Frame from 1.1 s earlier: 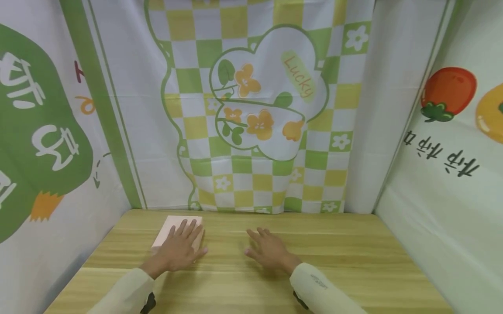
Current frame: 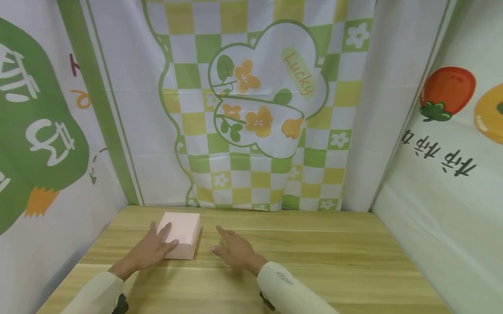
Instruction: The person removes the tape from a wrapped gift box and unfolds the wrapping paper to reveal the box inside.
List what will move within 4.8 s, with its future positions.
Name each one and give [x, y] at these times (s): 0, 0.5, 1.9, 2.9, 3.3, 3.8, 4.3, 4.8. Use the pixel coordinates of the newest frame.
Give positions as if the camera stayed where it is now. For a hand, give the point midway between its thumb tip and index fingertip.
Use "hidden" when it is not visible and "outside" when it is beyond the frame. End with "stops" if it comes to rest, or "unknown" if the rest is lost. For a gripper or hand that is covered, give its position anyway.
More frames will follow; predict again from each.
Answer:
pink wrapped gift box: [177, 235] [177, 235] [176, 235] [185, 237] [193, 239] [205, 242] [216, 243] [225, 245]
left hand: [178, 231] [175, 231] [174, 232] [182, 236] [190, 237] [203, 240] [214, 241] [224, 243]
right hand: [219, 235] [200, 238] [190, 241] [199, 242] [209, 245] [221, 248] [232, 249] [242, 250]

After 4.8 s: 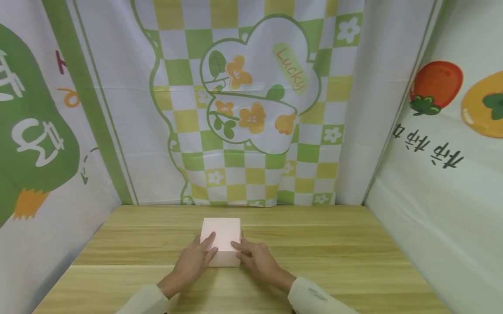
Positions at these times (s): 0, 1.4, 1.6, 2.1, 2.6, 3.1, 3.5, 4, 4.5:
pink wrapped gift box: [220, 242] [245, 243] [245, 242] stops
left hand: [220, 240] [245, 241] [245, 241] [236, 231] [236, 232] [236, 234] [234, 233] stops
right hand: [237, 247] [263, 248] [263, 248] [269, 232] stops

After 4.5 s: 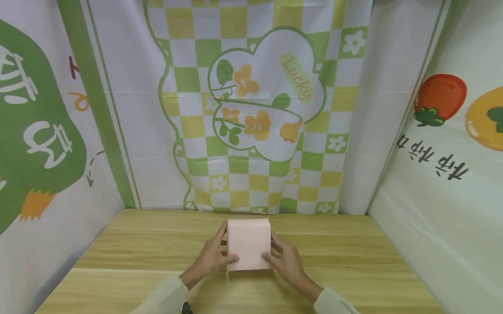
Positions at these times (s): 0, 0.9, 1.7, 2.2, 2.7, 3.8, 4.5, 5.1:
left hand: [236, 237] [237, 239] [237, 242] [235, 231] [235, 229] [238, 240] [239, 255] [240, 252]
right hand: [269, 240] [271, 241] [273, 241] [273, 233] [271, 229] [271, 238] [271, 252] [271, 246]

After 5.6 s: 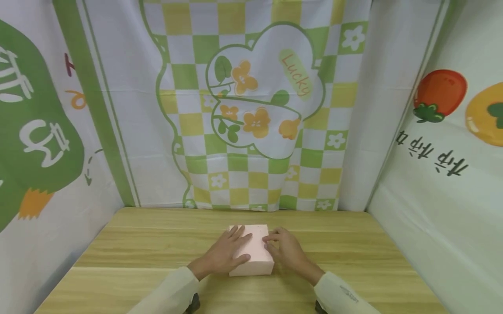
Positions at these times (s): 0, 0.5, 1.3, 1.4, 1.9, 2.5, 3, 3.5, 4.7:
right hand: [268, 242] [269, 241] [269, 239] [269, 239] [269, 238] [269, 240] [270, 238] [272, 239] [277, 236]

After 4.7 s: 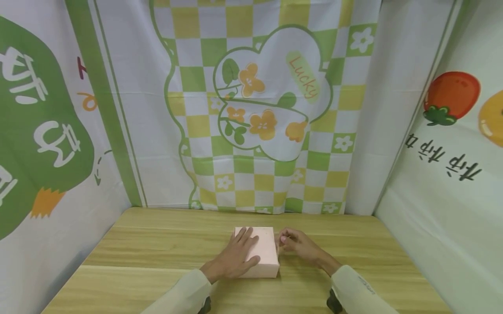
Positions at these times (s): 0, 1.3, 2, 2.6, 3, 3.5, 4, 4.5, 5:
pink wrapped gift box: [256, 252] [257, 254] [259, 258] [260, 262] [261, 263] stops
left hand: [262, 245] [260, 243] [253, 246] [253, 255] [258, 255] [258, 259] stops
right hand: [283, 238] [274, 237] [275, 238] [276, 237] [277, 236] [280, 240] [278, 250] stops

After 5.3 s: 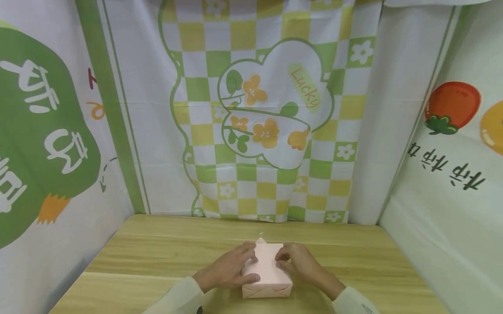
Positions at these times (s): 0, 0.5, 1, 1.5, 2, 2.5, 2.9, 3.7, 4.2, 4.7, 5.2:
right hand: [280, 261] [280, 262] [280, 261] [281, 261] [281, 260] [282, 259] [284, 259] [284, 260] [288, 259] [292, 259] [296, 255]

